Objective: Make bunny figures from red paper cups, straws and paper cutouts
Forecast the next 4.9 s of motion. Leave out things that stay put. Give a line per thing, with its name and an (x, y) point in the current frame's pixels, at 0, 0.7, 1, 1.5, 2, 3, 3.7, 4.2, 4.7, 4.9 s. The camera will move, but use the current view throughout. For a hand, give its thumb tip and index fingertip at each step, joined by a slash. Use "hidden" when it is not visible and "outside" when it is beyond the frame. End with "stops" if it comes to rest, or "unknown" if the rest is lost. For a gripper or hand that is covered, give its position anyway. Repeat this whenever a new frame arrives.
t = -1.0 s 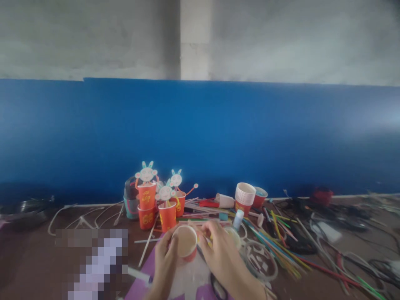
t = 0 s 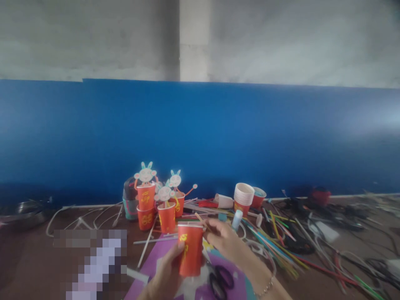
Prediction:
red paper cup: (190, 248) (187, 253) (188, 248) (188, 247) (187, 251) (185, 246) (184, 246) (182, 246) stops
thin pale orange stick: (202, 223) (199, 231) (199, 237) (195, 239) (200, 235) (212, 226) (208, 232) (209, 240) (196, 240) (194, 244)
left hand: (184, 240)/(199, 244) (186, 240)/(190, 238) (187, 235)/(188, 239) (186, 237)/(188, 242) (184, 236)/(184, 248) (178, 229)/(181, 235) (177, 227)/(177, 235) (179, 231)/(181, 239) (177, 234)/(180, 240) (177, 237)/(180, 230)
right hand: (205, 233)/(197, 231) (205, 232)/(203, 245) (204, 238)/(193, 239) (204, 242)/(200, 253) unknown

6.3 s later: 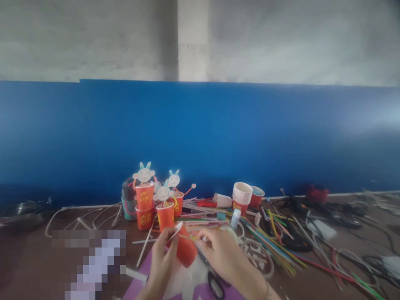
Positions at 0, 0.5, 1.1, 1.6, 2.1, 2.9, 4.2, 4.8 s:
red paper cup: (184, 247) (186, 247) (186, 248) (182, 244) (172, 240) (180, 234) (197, 253) (195, 253)
thin pale orange stick: (192, 238) (196, 238) (192, 238) (188, 240) (187, 240) (194, 224) (190, 228) (191, 231)
left hand: (178, 234)/(180, 238) (183, 234)/(184, 237) (183, 234)/(179, 241) (179, 234)/(179, 240) (175, 235)/(177, 239) (186, 245)/(193, 245) (202, 274)/(198, 237) (204, 276)/(198, 236)
right hand: (203, 241)/(197, 244) (203, 238)/(193, 243) (204, 242)/(198, 253) (201, 251)/(192, 252) (195, 245)/(186, 249) (188, 236)/(190, 239) (202, 237)/(197, 238) (200, 237)/(190, 237)

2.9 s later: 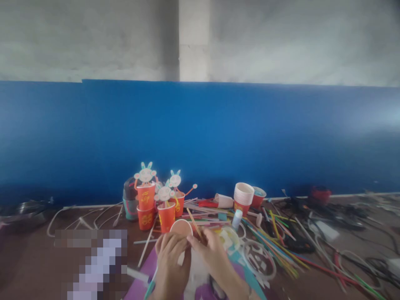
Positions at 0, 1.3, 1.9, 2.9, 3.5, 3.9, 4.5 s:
red paper cup: (181, 234) (198, 254) (196, 254) (186, 241) (185, 241) (186, 243) (187, 244)
thin pale orange stick: (195, 225) (192, 229) (193, 232) (194, 234) (192, 238) (192, 238) (195, 240)
left hand: (187, 246)/(194, 246) (203, 276)/(199, 238) (205, 277)/(199, 237) (194, 248)/(187, 227) (191, 248)/(183, 226) (190, 249)/(184, 226) (190, 252)/(184, 226)
right hand: (189, 236)/(191, 240) (203, 238)/(199, 239) (201, 238)/(192, 238) (204, 236)/(195, 237) (199, 241)/(190, 242) stops

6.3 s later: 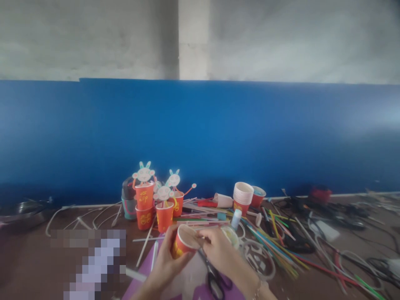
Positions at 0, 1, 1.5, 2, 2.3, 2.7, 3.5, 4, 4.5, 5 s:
red paper cup: (185, 242) (182, 237) (181, 237) (182, 238) (176, 233) (172, 233) (182, 241) (181, 240) (184, 246) (184, 247)
thin pale orange stick: (197, 238) (190, 235) (184, 234) (196, 238) (208, 226) (211, 230) (204, 238) stops
left hand: (193, 250)/(186, 229) (189, 244)/(169, 214) (190, 242)/(182, 223) (189, 241)/(180, 222) (183, 236)/(178, 222) (178, 233)/(172, 217) (192, 256)/(186, 225) (191, 257)/(186, 225) (189, 253)/(190, 228) (196, 260)/(194, 236)
right hand: (202, 241)/(193, 248) (204, 242)/(198, 236) (203, 240)/(200, 245) (218, 238)/(220, 253) (226, 229)/(226, 234) (231, 233)/(231, 239) (218, 242)/(217, 243) (215, 241)/(214, 245) (213, 239)/(214, 242) (211, 245)/(214, 248)

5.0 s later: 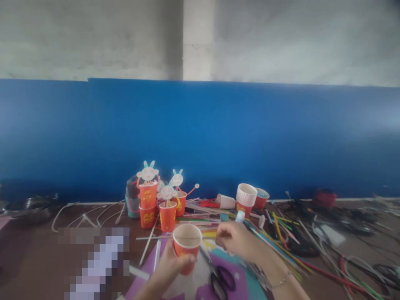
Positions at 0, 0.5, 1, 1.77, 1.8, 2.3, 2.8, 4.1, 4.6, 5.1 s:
red paper cup: (187, 247) (191, 252) (188, 248) (186, 247) (187, 247) (183, 241) (186, 245) (176, 236) (172, 232) (166, 233)
thin pale orange stick: (203, 238) (199, 244) (208, 241) (221, 237) (221, 237) hidden hidden hidden hidden hidden
black-handled scissors: (217, 272) (217, 272) (217, 272) (217, 272) (217, 272) (217, 272) (217, 272) (207, 258) (204, 258) (204, 251)
left hand: (199, 260)/(196, 236) (199, 261)/(199, 244) (199, 258)/(196, 239) (195, 250)/(193, 230) (195, 249)/(192, 230) (196, 251)/(184, 225) (198, 257)/(190, 234) (177, 233)/(183, 231) (172, 225)/(177, 224) (169, 223)/(171, 223)
right hand: (213, 245)/(216, 249) (213, 247)/(216, 251) (215, 242)/(219, 254) (233, 240)/(234, 243) (234, 240)/(235, 243) (272, 243)/(275, 246) (216, 256)/(211, 230) (215, 268)/(203, 246) (218, 267)/(204, 252) (208, 265)/(198, 256)

